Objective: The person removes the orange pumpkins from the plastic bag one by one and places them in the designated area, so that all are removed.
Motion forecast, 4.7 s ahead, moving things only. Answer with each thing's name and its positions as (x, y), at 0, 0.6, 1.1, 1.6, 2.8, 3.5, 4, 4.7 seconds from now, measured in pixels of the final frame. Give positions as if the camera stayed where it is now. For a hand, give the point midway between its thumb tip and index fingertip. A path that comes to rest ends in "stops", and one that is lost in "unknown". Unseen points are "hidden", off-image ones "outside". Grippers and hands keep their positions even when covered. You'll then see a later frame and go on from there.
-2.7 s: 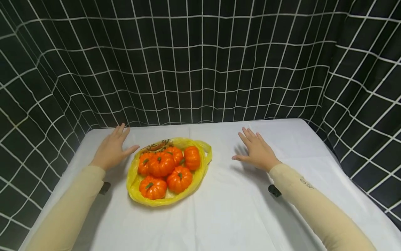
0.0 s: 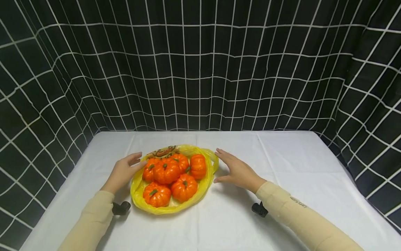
right hand: (222, 162) (216, 163) (213, 162) (209, 162) (206, 163) (209, 162) (209, 161) (212, 158)

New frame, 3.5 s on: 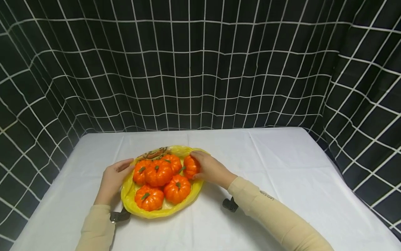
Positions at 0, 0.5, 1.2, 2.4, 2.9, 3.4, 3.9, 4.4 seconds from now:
small orange pumpkin: (192, 167) (191, 166) (195, 163) (211, 160) (220, 160) (228, 159) stops
right hand: (201, 161) (201, 161) (205, 157) (221, 155) (230, 155) (239, 154) stops

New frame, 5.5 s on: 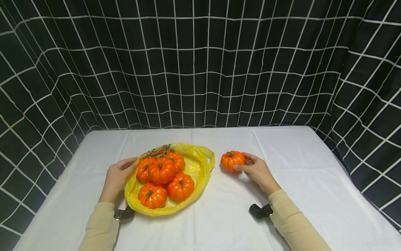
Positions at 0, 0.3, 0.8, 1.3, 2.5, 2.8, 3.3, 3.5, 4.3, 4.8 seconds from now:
right hand: (243, 155) (245, 158) (245, 160) (246, 160) (237, 158) (229, 158) (218, 160) (214, 160) (196, 162) (187, 164)

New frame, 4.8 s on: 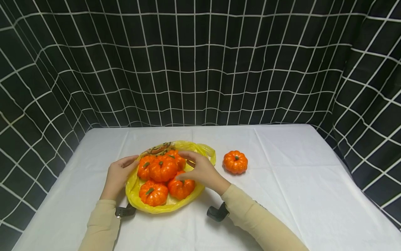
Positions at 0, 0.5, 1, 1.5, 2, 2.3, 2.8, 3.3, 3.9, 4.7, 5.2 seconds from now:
small orange pumpkin: (163, 169) (163, 169) (163, 169) (163, 169) (163, 169) (163, 169) (163, 169) (169, 166) (184, 163) (204, 159) (214, 158)
right hand: (188, 161) (183, 161) (179, 161) (176, 163) (176, 163) (176, 162) (176, 162) (182, 160) (196, 157) (215, 155) (224, 155)

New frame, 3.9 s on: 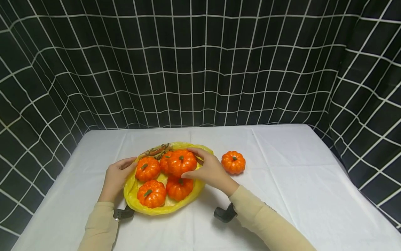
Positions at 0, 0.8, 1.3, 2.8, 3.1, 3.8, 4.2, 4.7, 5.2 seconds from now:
small orange pumpkin: (182, 164) (202, 159) (212, 159) (243, 154) (248, 155) (258, 156) (262, 156) stops
right hand: (194, 158) (212, 155) (222, 155) (250, 151) (255, 152) (263, 152) (269, 152) stops

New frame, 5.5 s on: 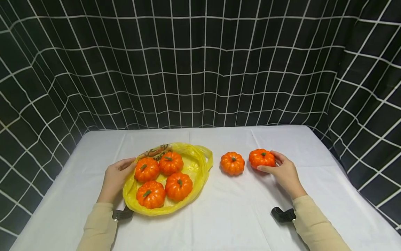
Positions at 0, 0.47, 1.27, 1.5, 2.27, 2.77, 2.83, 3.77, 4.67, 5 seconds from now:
right hand: (268, 155) (268, 156) (268, 158) (268, 158) (271, 157) (262, 159) (259, 159) (221, 168) (200, 172) (194, 174)

